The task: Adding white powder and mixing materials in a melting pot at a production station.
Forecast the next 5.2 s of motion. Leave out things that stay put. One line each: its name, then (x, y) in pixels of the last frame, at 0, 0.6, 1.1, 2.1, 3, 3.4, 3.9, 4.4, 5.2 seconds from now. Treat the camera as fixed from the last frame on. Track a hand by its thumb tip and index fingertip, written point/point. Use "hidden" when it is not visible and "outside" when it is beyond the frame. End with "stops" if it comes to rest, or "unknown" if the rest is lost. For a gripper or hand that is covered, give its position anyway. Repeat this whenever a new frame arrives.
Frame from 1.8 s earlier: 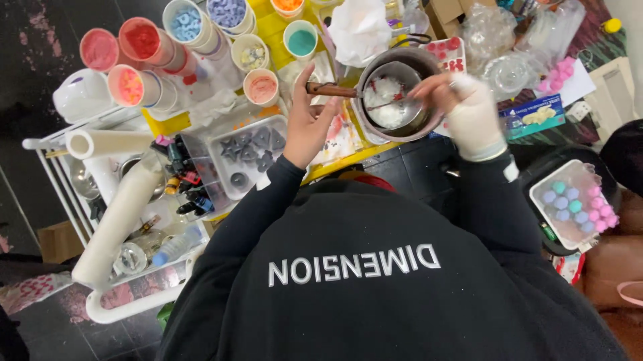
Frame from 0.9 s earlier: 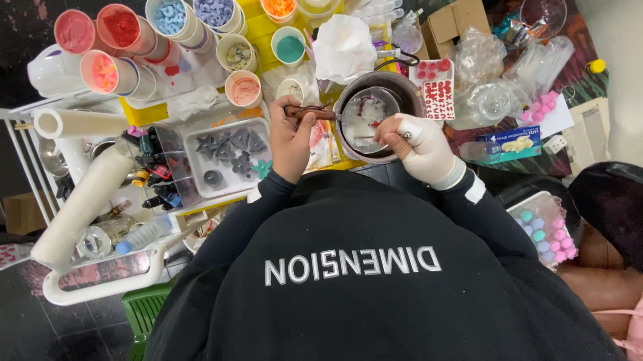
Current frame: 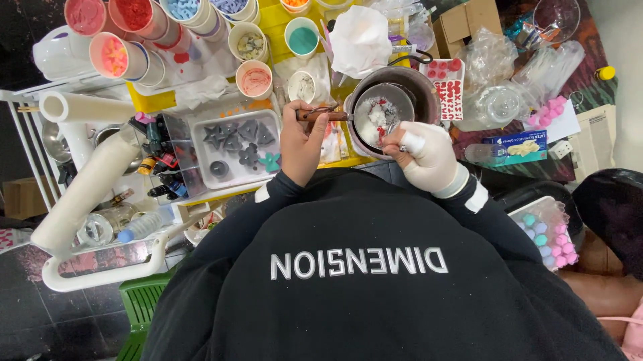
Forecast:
small metal melting pot with wooden handle: (381, 114) (380, 117) (381, 117) (380, 114) (384, 114) (383, 116) (381, 114) (365, 99) (365, 99)
long metal stirring spoon: (389, 140) (405, 116) (379, 126) (408, 132) (416, 110) (407, 127) (420, 87) (420, 86) (381, 61)
left hand: (324, 117)/(311, 107) (325, 117)/(312, 108) (325, 116)/(312, 108) (324, 113)/(310, 103) (329, 113)/(314, 102) (328, 110)/(315, 98) (325, 108)/(308, 90) (283, 80)/(275, 66) (325, 7)/outside
right hand: (384, 147)/(390, 147) (396, 112)/(399, 112) (387, 131)/(386, 134) (412, 123)/(411, 129) (416, 110)/(415, 112) (416, 124)/(406, 128) (436, 73)/(433, 77) (440, 78)/(435, 63) (453, 104)/(460, 87)

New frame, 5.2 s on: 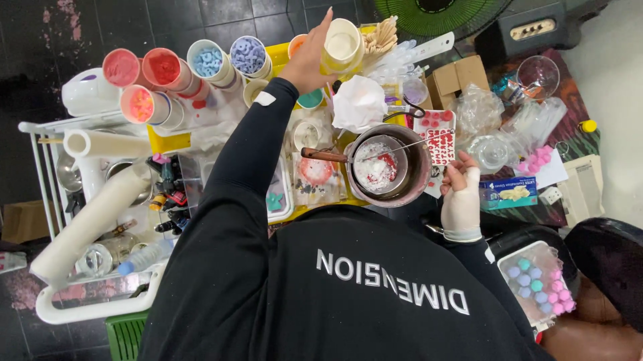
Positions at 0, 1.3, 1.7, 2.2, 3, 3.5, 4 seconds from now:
white paper cup of powder: (342, 42) (241, 100) (265, 171) (285, 173) (316, 204) (340, 191) (319, 189)
clear plastic cup: (338, 60) (212, 136) (241, 192) (256, 192) (262, 189) (244, 205) (253, 224)
left hand: (337, 78)/(328, 11) (254, 141)/(169, 84) (274, 206)/(208, 154) (284, 208)/(229, 154) (286, 216)/(237, 155) (269, 233)/(216, 163) (267, 252)/(237, 175)
right hand: (453, 168)/(459, 151) (341, 163)/(339, 159) (251, 222)/(239, 200) (265, 202)/(270, 196) (296, 218)/(307, 211) (307, 223)/(324, 177) (297, 218)/(304, 175)

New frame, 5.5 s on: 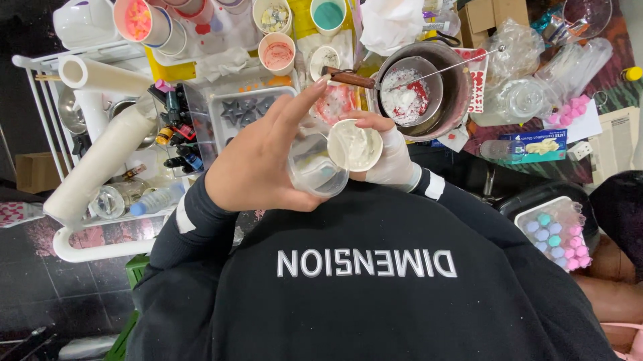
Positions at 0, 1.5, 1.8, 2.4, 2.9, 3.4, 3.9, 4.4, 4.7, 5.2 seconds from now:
white paper cup of powder: (355, 145) (484, 126) (483, 125) (482, 124) (477, 116) (452, 106) (482, 106) (363, 135) (342, 131) (336, 132)
clear plastic cup: (318, 165) (324, 116) (328, 116) (328, 118) (327, 119) (326, 121) (329, 122) (315, 141) (304, 153) (304, 155)
left hand: (319, 199)/(318, 81) (336, 149)/(301, 76) (337, 148)/(308, 74) (336, 152)/(307, 75) (337, 152)/(306, 75) (338, 154)/(303, 78) (339, 156)/(301, 76) (320, 183)/(295, 75) (308, 192)/(298, 73) (309, 186)/(303, 58)
right hand: (362, 124)/(346, 116) (455, 137)/(502, 110) (458, 137)/(499, 102) (465, 141)/(503, 93) (459, 138)/(489, 77) (444, 133)/(443, 80) (456, 133)/(505, 96) (350, 162)/(360, 103) (336, 159)/(336, 105) (332, 157)/(333, 103)

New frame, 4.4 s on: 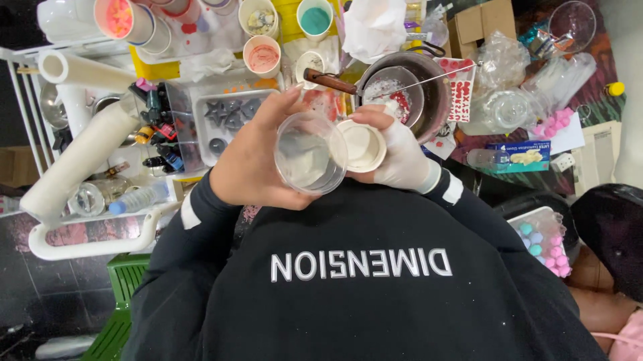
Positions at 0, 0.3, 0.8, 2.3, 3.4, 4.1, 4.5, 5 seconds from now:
white paper cup of powder: (360, 146) (339, 141) (333, 142) (402, 141) (468, 141) (469, 135) (464, 135) (462, 133)
clear plastic cup: (310, 152) (299, 164) (299, 167) (312, 141) (327, 129) (324, 131) stops
left hand: (314, 194)/(294, 87) (301, 203)/(296, 85) (303, 198)/(302, 71) (320, 187)/(266, 81) (337, 164)/(284, 83) (334, 167)/(287, 85) stops
right hand: (346, 172)/(358, 115) (332, 168)/(334, 116) (328, 166)/(331, 114) (376, 173)/(411, 116) (441, 149)/(490, 121) (444, 143)/(491, 112) (445, 146)/(487, 109) (451, 145)/(478, 117)

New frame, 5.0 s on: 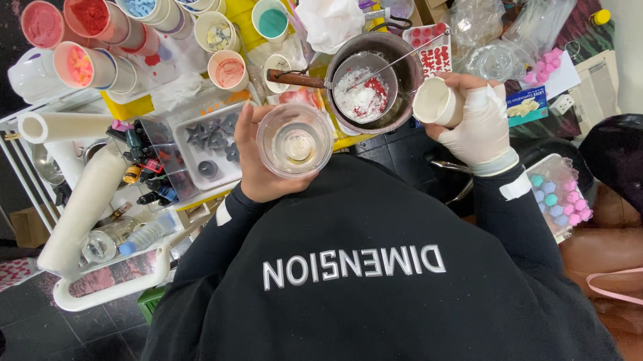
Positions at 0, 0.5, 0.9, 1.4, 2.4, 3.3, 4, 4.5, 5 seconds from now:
white paper cup of powder: (437, 102) (423, 99) (415, 94) (437, 72) (288, 120) outside outside outside outside
clear plastic cup: (294, 140) (297, 142) (298, 143) (305, 142) (280, 114) outside outside outside outside
left hand: (316, 171)/(244, 104) (317, 174)/(247, 106) (318, 175)/(250, 107) (327, 172)/(264, 111) (303, 160)/(220, 126) (284, 154)/(252, 132) (291, 146)/(283, 127) (287, 140)/(282, 125) (189, 180)/(173, 175)
right hand: (429, 117)/(448, 82) (422, 121)/(412, 74) (427, 111)/(399, 82) (415, 103)/(443, 52) (320, 140)/(326, 122) outside outside (354, 40)/(353, 31) (315, 163)/(309, 158)

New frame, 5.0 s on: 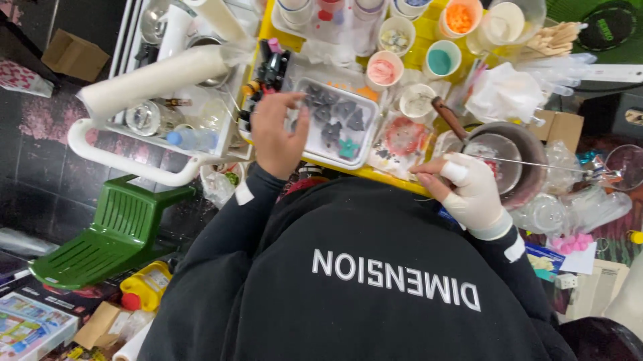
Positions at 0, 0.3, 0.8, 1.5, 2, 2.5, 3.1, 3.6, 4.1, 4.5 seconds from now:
pair of blue and black dye bottles: (246, 120) (246, 120) (250, 124) (240, 131) (233, 137) (238, 145) (245, 141) (246, 152) (234, 159) (234, 160)
pink dye bottle with black cap: hidden hidden hidden hidden hidden hidden (286, 134) (295, 131) (251, 133) (249, 131)
left hand: (306, 112)/(301, 99) (272, 126)/(247, 109) (264, 131)/(253, 117) (223, 114)/(239, 110) (215, 111)/(237, 117) (233, 114)/(242, 126) (268, 143)/(264, 135) (264, 134)/(268, 130) (251, 135)/(261, 128) (247, 131)/(256, 125)
right hand: (421, 177)/(418, 171) (359, 166)/(359, 159) (324, 152)/(325, 149) (285, 150)/(293, 140) (281, 148)/(282, 136) (289, 147)/(289, 144) (298, 137)/(295, 129) (306, 116)/(306, 118) (268, 151)/(279, 135) (283, 178)/(291, 160)

